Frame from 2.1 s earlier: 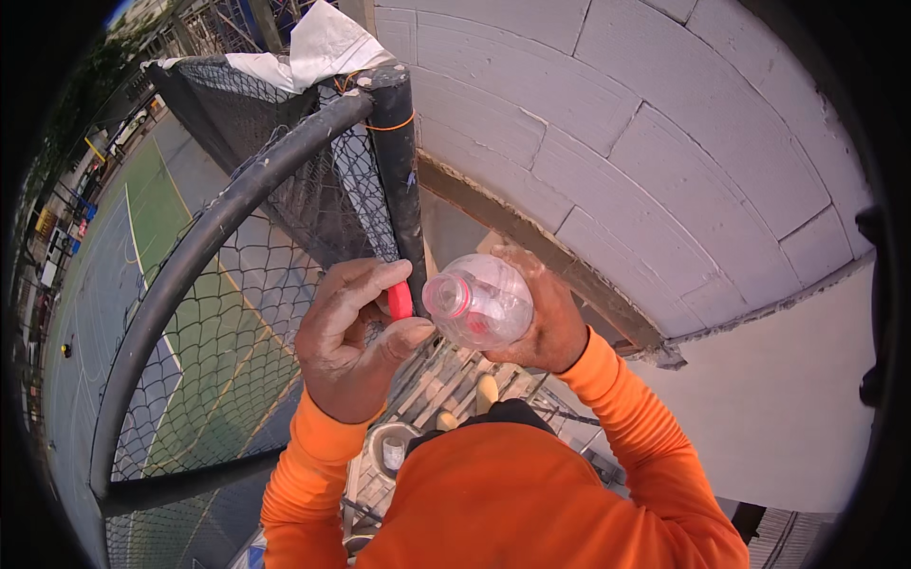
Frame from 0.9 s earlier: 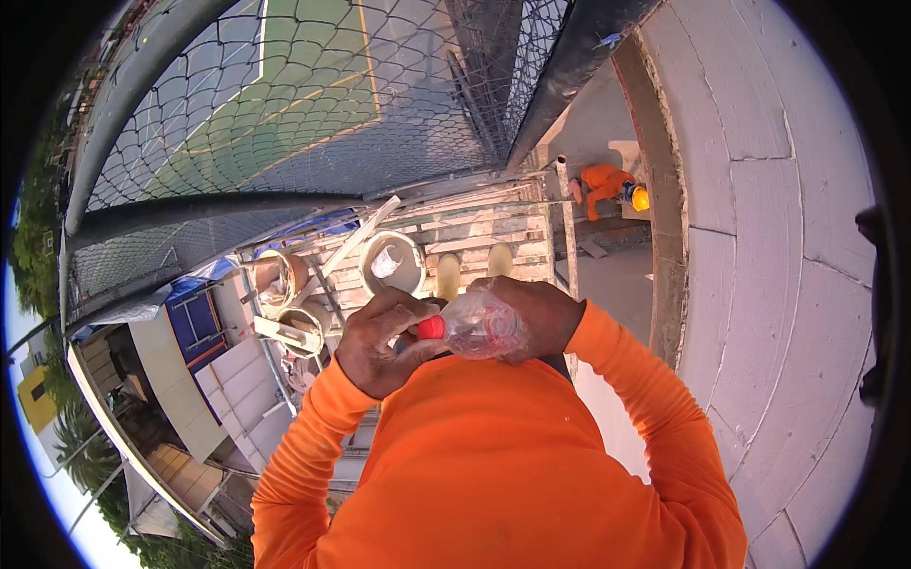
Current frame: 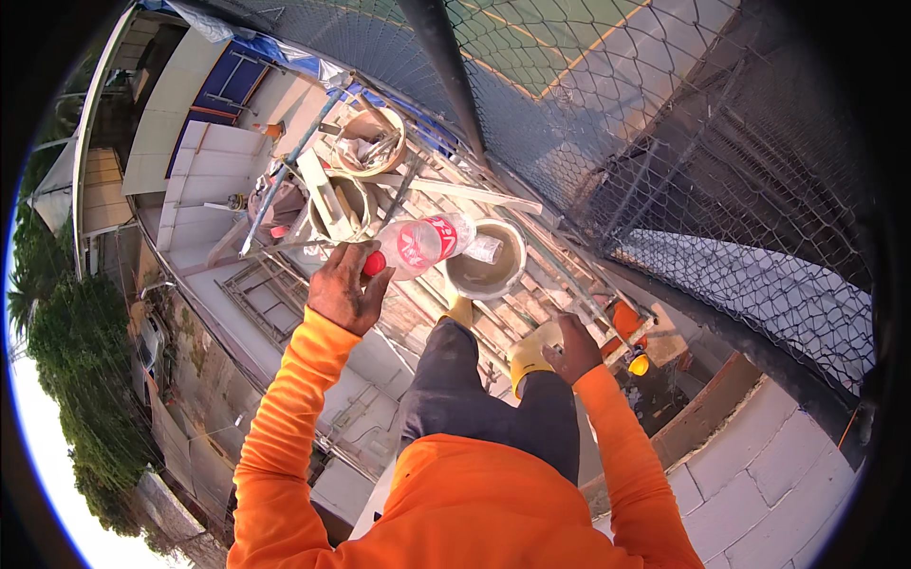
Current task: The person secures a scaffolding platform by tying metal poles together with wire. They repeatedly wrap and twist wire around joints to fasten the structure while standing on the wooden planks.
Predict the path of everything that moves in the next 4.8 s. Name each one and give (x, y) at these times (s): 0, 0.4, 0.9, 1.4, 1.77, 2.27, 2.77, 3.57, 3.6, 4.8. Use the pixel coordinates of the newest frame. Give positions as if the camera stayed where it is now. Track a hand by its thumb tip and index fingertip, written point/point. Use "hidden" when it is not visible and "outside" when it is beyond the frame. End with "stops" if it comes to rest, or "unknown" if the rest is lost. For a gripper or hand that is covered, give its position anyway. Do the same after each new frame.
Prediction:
clear plastic bottle with red label: (424, 242) (349, 143) (363, 137) stops
red bottle cap: (373, 263) (323, 149) (333, 134) hidden hidden hidden hidden hidden hidden hidden
left hand: (388, 273)/(376, 247) (333, 145)/(316, 145) (415, 277)/(406, 257) unknown
right hand: (546, 349)/(555, 313) (564, 404)/(580, 389) (510, 380)/(523, 368) (704, 447)/(719, 437) (801, 513)/(808, 508) unknown

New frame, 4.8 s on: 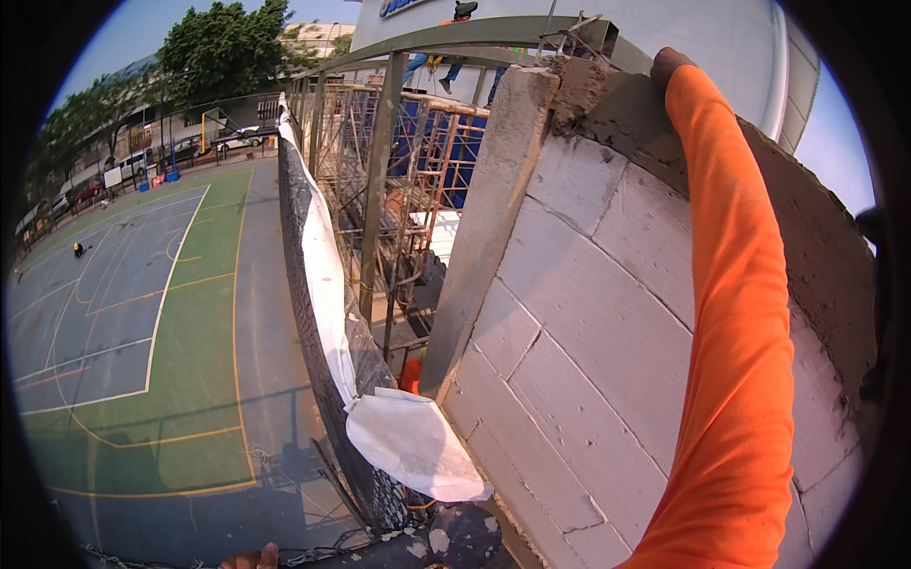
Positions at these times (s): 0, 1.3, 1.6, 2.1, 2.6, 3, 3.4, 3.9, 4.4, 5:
left hand: outside/(269, 549) outside/(248, 531) (302, 557)/(250, 518) (312, 553)/(244, 498) (290, 523)/(224, 461) (295, 530)/(222, 466) (287, 522)/(217, 457) (276, 502)/(213, 438) (260, 465)/(210, 402) (253, 459)/(214, 395)
right hand: (660, 71)/(661, 70) outside outside outside outside outside stops

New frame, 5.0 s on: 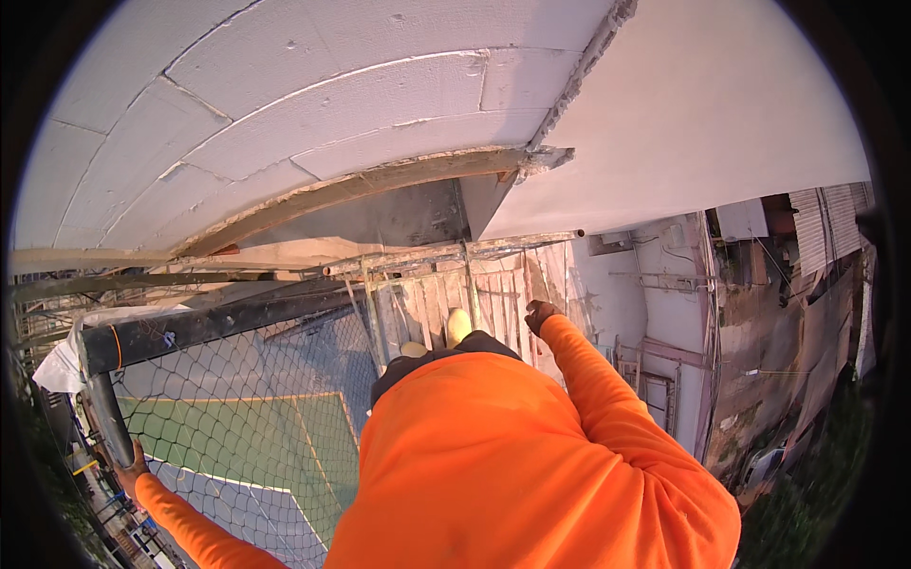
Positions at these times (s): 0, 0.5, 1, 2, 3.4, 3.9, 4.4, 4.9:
left hand: (135, 441)/(114, 456) (165, 419)/(134, 434) (334, 304)/(335, 284) (472, 287)/(483, 273) (476, 244)/(484, 235) (503, 249)/(515, 240) (523, 227)/(535, 223) (493, 203)/(505, 195)
right hand: (527, 318)/(529, 308) (523, 346)/(525, 343) (497, 416)/(503, 414) (429, 435)/(434, 434) (457, 391)/(460, 401) (476, 403)/(472, 423) stops

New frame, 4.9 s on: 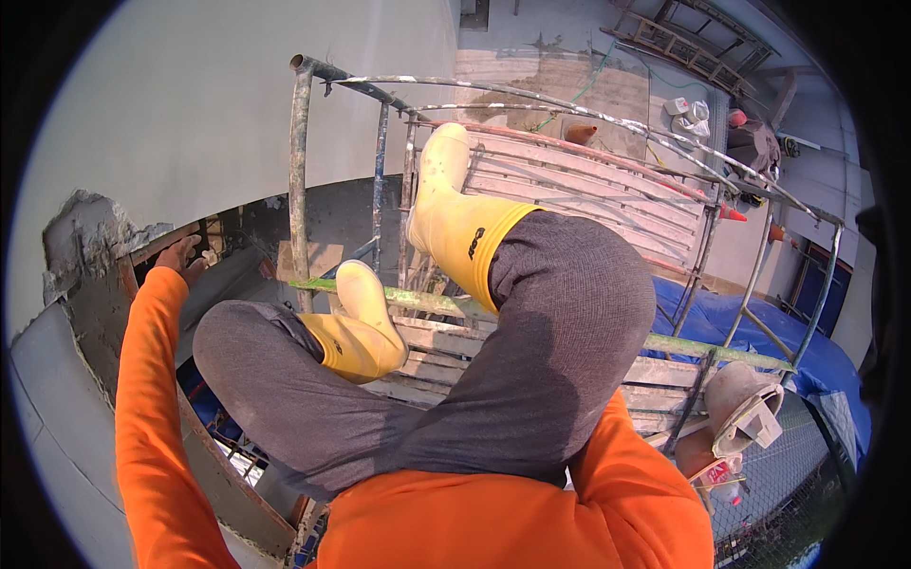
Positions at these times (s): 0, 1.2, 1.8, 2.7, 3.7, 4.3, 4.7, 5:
bundle of tie wire: (467, 180) (467, 180) (467, 180) (467, 180) (467, 180) (463, 191) (476, 197) (487, 178)
left hand: (200, 263)/(196, 236) (301, 164)/(275, 162) (257, 164)/(267, 183) (292, 104)/(287, 119) (492, 196)/(475, 200) (571, 222)/(560, 228) (562, 211)/(555, 219) (497, 200)/(501, 193)
right hand: (603, 320)/(618, 345) (599, 343)/(616, 368) (594, 340)/(609, 367) (592, 331)/(603, 358) (558, 155)/(550, 146) (481, 162)/(467, 161) (517, 182)/(514, 178) (544, 175)/(541, 173)

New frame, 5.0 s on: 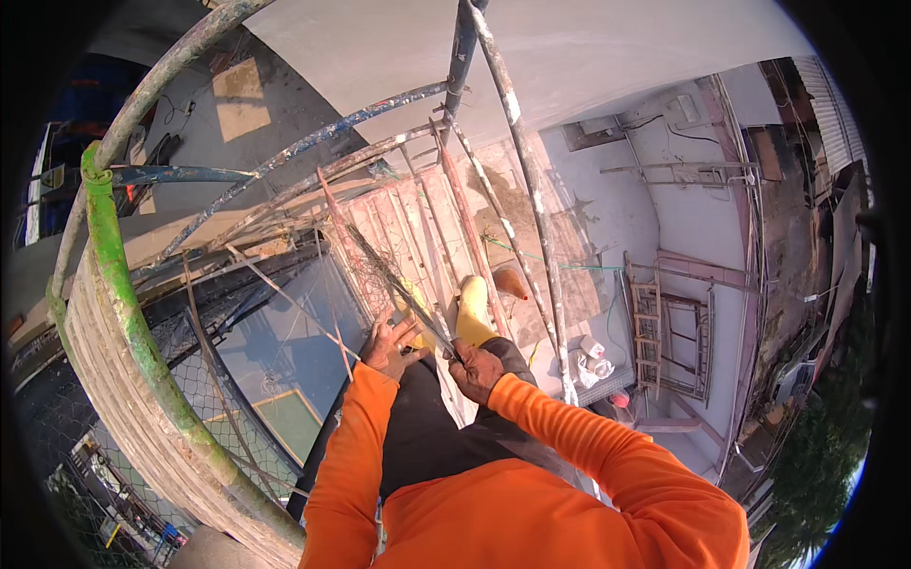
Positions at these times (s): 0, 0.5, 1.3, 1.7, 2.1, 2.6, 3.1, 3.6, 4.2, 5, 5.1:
bundle of tie wire: (403, 293) (397, 329) (405, 322) (314, 376) (251, 253) (364, 262) (515, 260) (561, 308) (568, 311) (412, 396) (361, 427)
left hand: (381, 328)/(395, 311) (340, 224)/(347, 193) (220, 160)/(251, 122) (75, 243)/(110, 185) (226, 153)/(244, 120) (412, 190)/(397, 163) (508, 300)/(502, 276) (549, 308)/(549, 296) (554, 306)/(557, 294) (124, 163)/(208, 127) (71, 242)/(137, 186)
right hand: (453, 364)/(452, 355) (468, 422)/(459, 401) (549, 397)/(539, 386) (569, 415)/(547, 393) (536, 359)/(556, 350) (534, 362)/(552, 354) (567, 389)/(560, 400) (577, 401)/(566, 411) (580, 398)/(572, 408) (645, 388)/(617, 391) (656, 384)/(627, 397)

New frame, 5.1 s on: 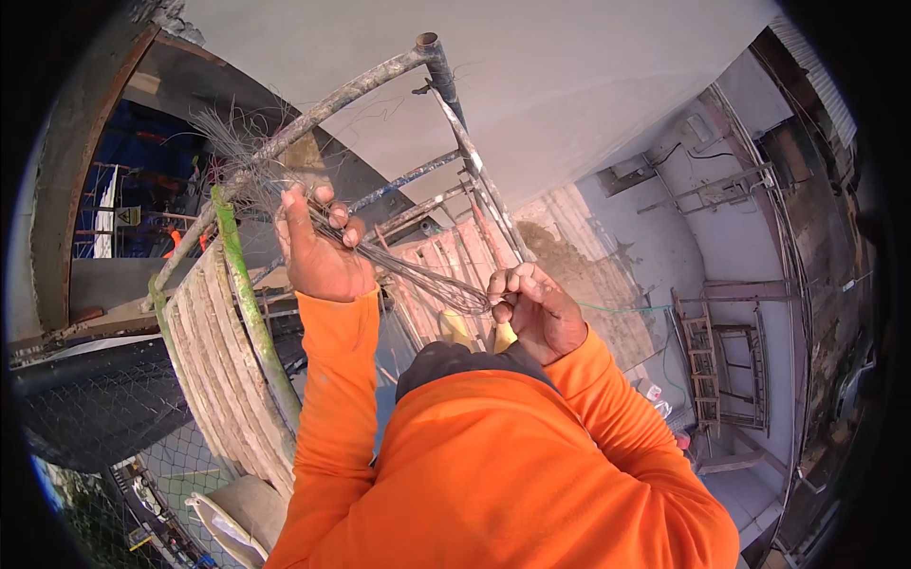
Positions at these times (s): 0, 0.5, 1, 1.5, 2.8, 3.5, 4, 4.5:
bundle of tie wire: (356, 243) (278, 328) (203, 475) outside outside stops
single strand of tie wire: (492, 299) (569, 249) (491, 218) (384, 258) (271, 496) (252, 403) (321, 367) (322, 313)
left hand: (292, 194)/(306, 190) (216, 320)/(224, 311) (213, 477)/(215, 477) outside (293, 533)/(291, 507) (357, 487)/(359, 460) (366, 396)/(392, 379) (272, 384)/(310, 341)
right hand: (526, 279)/(513, 291) (612, 204)/(618, 232) (521, 163)/(529, 188) (375, 252)/(402, 248) (295, 521)/(268, 495) (267, 424)/(263, 413) (328, 381)/(331, 379) (333, 311)/(335, 321)

